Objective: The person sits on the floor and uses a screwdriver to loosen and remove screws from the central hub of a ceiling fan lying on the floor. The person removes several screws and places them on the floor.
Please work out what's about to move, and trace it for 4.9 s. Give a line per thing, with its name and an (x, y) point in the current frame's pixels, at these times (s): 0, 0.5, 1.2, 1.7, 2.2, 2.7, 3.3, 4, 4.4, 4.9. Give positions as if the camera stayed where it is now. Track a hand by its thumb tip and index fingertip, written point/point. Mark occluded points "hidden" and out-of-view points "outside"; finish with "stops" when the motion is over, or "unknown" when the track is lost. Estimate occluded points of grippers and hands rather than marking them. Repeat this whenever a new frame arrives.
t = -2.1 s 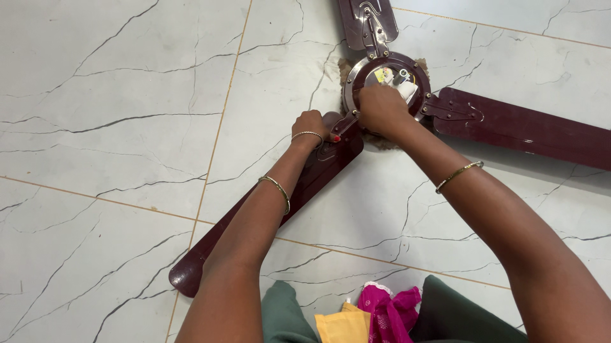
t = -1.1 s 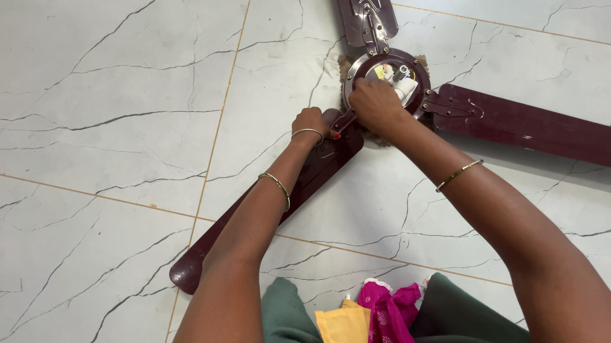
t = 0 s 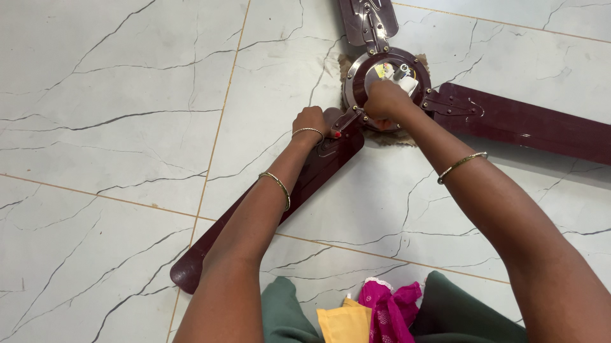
metal screwdriver: (366, 111) (365, 110) (364, 109) (357, 108) (350, 108) (345, 110) (347, 106) (344, 103) (343, 99) (346, 103)
right hand: (381, 114)/(381, 117) (372, 101)/(373, 102) (376, 107)/(377, 113) (366, 100)/(363, 96) (362, 113)/(359, 107) (356, 107)/(359, 103) (359, 112)/(357, 101) (358, 107)/(356, 104) stops

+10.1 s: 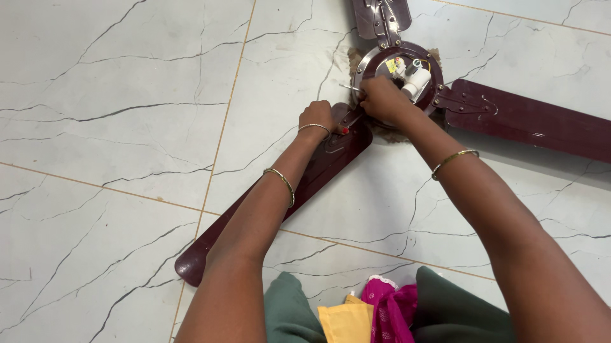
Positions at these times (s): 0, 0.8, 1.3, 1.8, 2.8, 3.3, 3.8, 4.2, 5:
metal screwdriver: (355, 89) (353, 96) (357, 92) (354, 96) (351, 103) (357, 89) (353, 98) (359, 85) (375, 94)
right hand: (366, 102)/(364, 98) (366, 105)/(368, 100) (364, 104)/(370, 99) (365, 103)/(367, 104) (363, 102)/(363, 102) (368, 94)/(364, 92) (365, 104)/(366, 100) (364, 101)/(366, 93) (388, 93)/(393, 88)

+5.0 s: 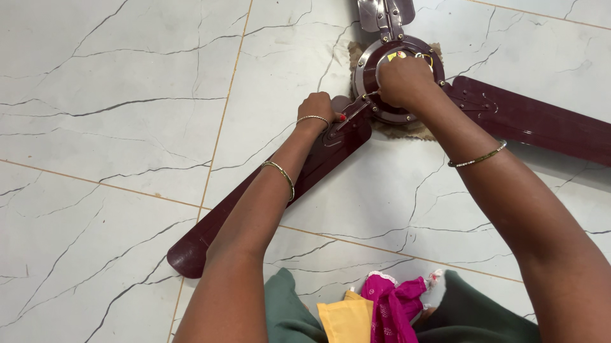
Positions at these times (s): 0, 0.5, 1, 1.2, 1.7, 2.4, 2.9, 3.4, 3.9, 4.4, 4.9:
metal screwdriver: (375, 92) (368, 93) (375, 68) (376, 55) (393, 53) (376, 49) (361, 83) (353, 83) (352, 85) (354, 85) (364, 81)
right hand: (389, 91)/(393, 86) (379, 86)/(381, 89) (371, 80)/(380, 88) (362, 86)/(371, 82) (372, 83)/(383, 85) (367, 83)/(378, 80) (360, 101)/(375, 89) (369, 96)/(365, 93) (367, 92)/(365, 89) (370, 97)/(365, 95) (372, 93)/(369, 90)

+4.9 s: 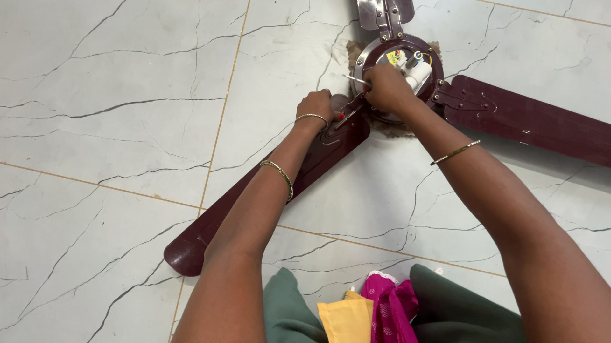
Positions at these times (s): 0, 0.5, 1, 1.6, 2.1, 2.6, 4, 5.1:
metal screwdriver: (362, 81) (362, 131) (363, 147) (391, 104) (390, 108) (382, 106) hidden hidden
left hand: (343, 117)/(327, 105) (341, 116)/(326, 106) (339, 116)/(323, 106) (360, 117)/(348, 93) (354, 118)/(351, 97) (352, 118)/(350, 97) (351, 119)/(348, 98) (346, 116)/(347, 93)
right hand: (371, 94)/(367, 90) (368, 143)/(366, 139) (373, 157)/(369, 156) (405, 112)/(399, 106) (403, 113)/(400, 115) (391, 110)/(399, 110) (382, 104)/(381, 105) (382, 105)/(395, 104)

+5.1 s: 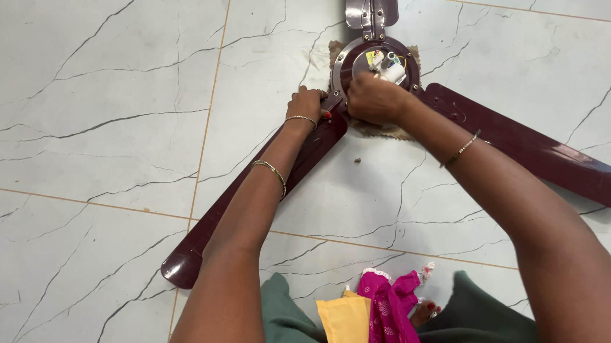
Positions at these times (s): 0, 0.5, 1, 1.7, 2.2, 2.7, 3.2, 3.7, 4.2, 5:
metal screwdriver: hidden hidden hidden (358, 102) (359, 86) (360, 67) (351, 67) hidden hidden hidden
right hand: (360, 103)/(372, 102) (357, 106)/(362, 101) (361, 107)/(377, 111) (367, 98)/(372, 96) (354, 107)/(366, 112) (360, 94)/(371, 93) (362, 89)/(368, 90) (361, 97)/(375, 104) (357, 100)/(364, 99) (360, 109)/(375, 112)

